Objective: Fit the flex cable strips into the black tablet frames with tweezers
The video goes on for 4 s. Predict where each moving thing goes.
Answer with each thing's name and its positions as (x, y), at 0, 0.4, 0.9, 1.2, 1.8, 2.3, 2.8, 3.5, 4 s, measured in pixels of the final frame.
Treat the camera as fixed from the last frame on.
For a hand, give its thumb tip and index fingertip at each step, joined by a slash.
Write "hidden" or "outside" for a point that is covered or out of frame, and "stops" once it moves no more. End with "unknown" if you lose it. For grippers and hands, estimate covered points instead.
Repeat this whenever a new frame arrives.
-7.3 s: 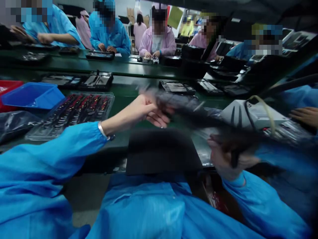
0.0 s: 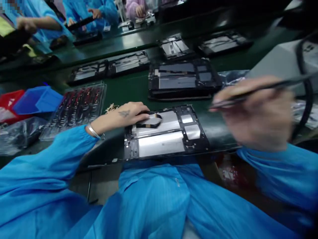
black tweezers: (258, 93) (171, 94) (170, 97) stops
right hand: (259, 95)/(239, 93) (162, 95)/(164, 100) (160, 103)/(161, 105) stops

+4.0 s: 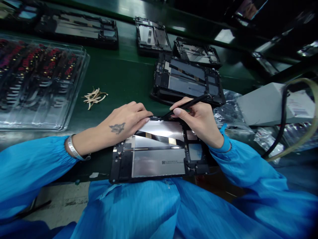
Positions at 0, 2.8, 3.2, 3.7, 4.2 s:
black tweezers: (185, 106) (207, 118) (205, 117) (204, 115) (202, 114)
left hand: (148, 119)/(152, 116) (190, 41)/(196, 39) (33, 29)/(41, 35) (49, 61)/(52, 57) (39, 56)/(43, 53)
right hand: (172, 109)/(171, 111) (183, 117)/(178, 111) unknown

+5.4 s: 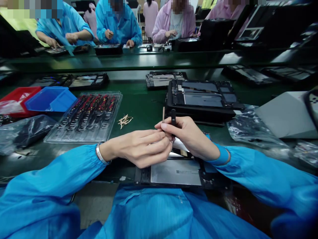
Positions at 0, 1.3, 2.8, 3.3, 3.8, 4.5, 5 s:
black tweezers: (173, 118) (172, 122) (195, 128) (195, 131) (194, 133) (189, 128) (198, 134)
thin black flex cable strip: (163, 118) (159, 129) (158, 139) (158, 144) (158, 149) (156, 124) (169, 135)
left hand: (167, 148)/(168, 145) (149, 119)/(154, 116) (144, 125)/(146, 128) (105, 185)/(110, 182) (119, 187)/(119, 177) (161, 128)/(157, 132) (157, 137)/(158, 135)
right hand: (159, 126)/(158, 130) (157, 128)/(156, 134) (170, 131)/(170, 134) unknown

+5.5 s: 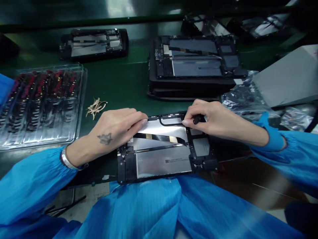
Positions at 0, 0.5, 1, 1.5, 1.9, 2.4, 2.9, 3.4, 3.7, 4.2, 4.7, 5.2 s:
black tablet frame with screen: (165, 147) (165, 147) (165, 147) (165, 147) (165, 147) (165, 147) (165, 147) (160, 145) (159, 143) (179, 161) (272, 108) (201, 128)
black tweezers: (199, 119) (197, 116) (197, 117) (198, 114) (196, 117) (194, 117) hidden (174, 199) (177, 198) (307, 216) outside (276, 153)
thin black flex cable strip: (170, 124) (171, 122) (171, 122) (171, 123) (172, 122) (172, 121) (173, 122) (174, 123) (175, 119) hidden hidden hidden
left hand: (143, 122)/(146, 121) (150, 130)/(156, 122) (152, 130)/(158, 124) (153, 130)/(159, 126) (153, 130)/(163, 122) (152, 129)/(163, 122) (167, 120)/(178, 116) (172, 110)/(165, 116) (169, 108)/(171, 106) (174, 113)/(182, 100) (170, 121)/(142, 142) (160, 105)/(139, 126)
right hand: (185, 123)/(185, 125) (183, 121)/(186, 124) (183, 122)/(185, 124) (182, 118)/(187, 121) (185, 120)/(188, 123) (185, 120)/(187, 122) (221, 224)/(175, 183) (156, 210)/(153, 178) (159, 184)/(149, 175) (227, 187)/(222, 185) (279, 146)/(299, 128) (239, 131)/(233, 107)

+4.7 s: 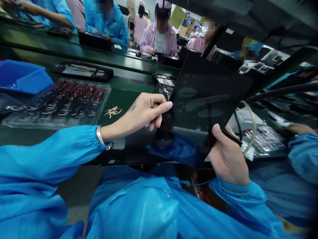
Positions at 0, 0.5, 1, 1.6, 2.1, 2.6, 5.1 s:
black tablet frame with screen: (204, 110) (183, 124) (182, 124) (183, 124) (180, 128) (157, 132) hidden
black tweezers: (230, 136) (214, 134) (213, 133) (214, 132) (212, 133) hidden (162, 132)
left hand: (174, 105)/(161, 115) (168, 105)/(153, 117) (161, 108)/(153, 119) (158, 120)/(159, 118) (157, 121)/(159, 119) (157, 113)/(158, 108) unknown
right hand: (211, 126)/(214, 119) (199, 124)/(197, 116) (199, 125)/(197, 114) (200, 124)/(198, 113) (198, 125)/(196, 116) unknown

